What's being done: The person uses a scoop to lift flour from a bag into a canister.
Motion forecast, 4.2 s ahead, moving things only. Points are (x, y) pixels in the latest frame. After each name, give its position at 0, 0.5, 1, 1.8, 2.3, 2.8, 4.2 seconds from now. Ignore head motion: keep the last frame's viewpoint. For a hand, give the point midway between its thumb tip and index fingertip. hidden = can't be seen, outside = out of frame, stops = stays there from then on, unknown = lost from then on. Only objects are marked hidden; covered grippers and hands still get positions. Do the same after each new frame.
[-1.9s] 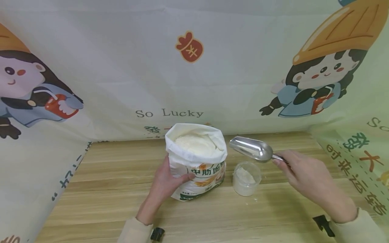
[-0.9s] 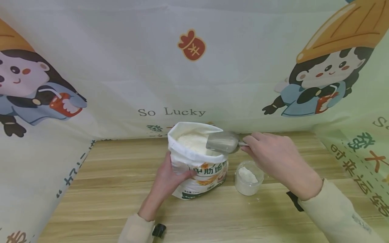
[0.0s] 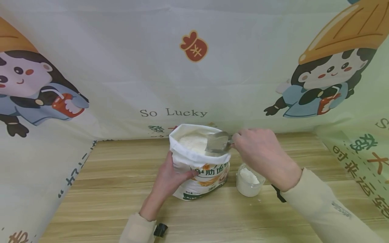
metal flour scoop: (220, 142) (214, 141) (209, 142) (204, 145) (201, 146) (200, 146) (203, 141)
right hand: (229, 146) (229, 144) (221, 144) (212, 148) (209, 150) (208, 149) (212, 147)

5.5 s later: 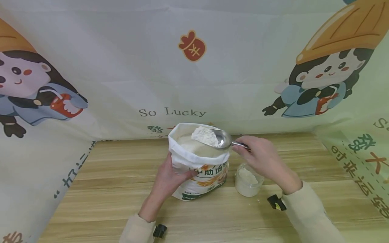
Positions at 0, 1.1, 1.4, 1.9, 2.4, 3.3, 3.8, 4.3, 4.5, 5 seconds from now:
metal flour scoop: (218, 139) (241, 140) (245, 142) (260, 146) (270, 155) (276, 172) stops
right hand: (226, 146) (247, 148) (251, 150) (265, 153) (276, 161) (283, 179) (281, 181) (280, 180) stops

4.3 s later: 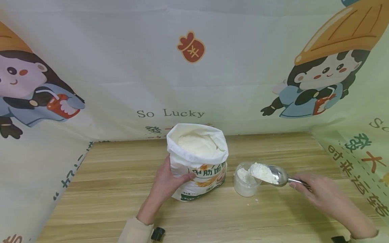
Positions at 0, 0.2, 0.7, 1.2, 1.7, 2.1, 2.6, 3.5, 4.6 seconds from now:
metal flour scoop: (274, 175) (274, 175) (273, 174) (273, 174) (272, 172) (271, 172) (271, 171) (268, 169) (264, 150)
right hand: (278, 179) (277, 179) (278, 177) (279, 174) (279, 173) (279, 174) (277, 172) (274, 168) (272, 154)

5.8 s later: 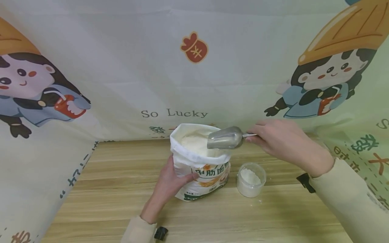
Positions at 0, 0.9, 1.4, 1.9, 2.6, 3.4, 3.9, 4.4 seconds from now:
metal flour scoop: (229, 138) (222, 146) (216, 150) (211, 152) (207, 153) (202, 152) stops
right hand: (239, 138) (232, 143) (224, 147) (219, 152) (216, 155) (209, 154) stops

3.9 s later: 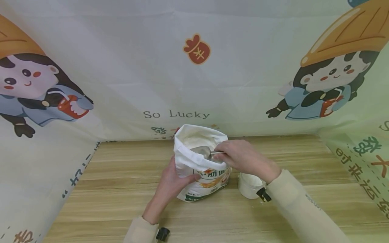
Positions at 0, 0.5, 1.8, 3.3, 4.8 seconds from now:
metal flour scoop: (202, 153) (203, 150) (219, 142) (247, 146) (277, 166)
right hand: (210, 155) (211, 153) (228, 146) (254, 151) (282, 170)

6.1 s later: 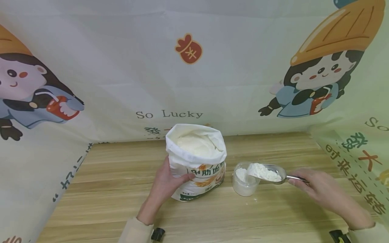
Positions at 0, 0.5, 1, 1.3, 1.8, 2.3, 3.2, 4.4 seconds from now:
metal flour scoop: (272, 173) (270, 174) (270, 172) (267, 170) (264, 170) (263, 169) (265, 165) (254, 144)
right hand: (276, 176) (276, 175) (276, 171) (274, 171) (270, 169) (269, 168) (269, 162) (262, 149)

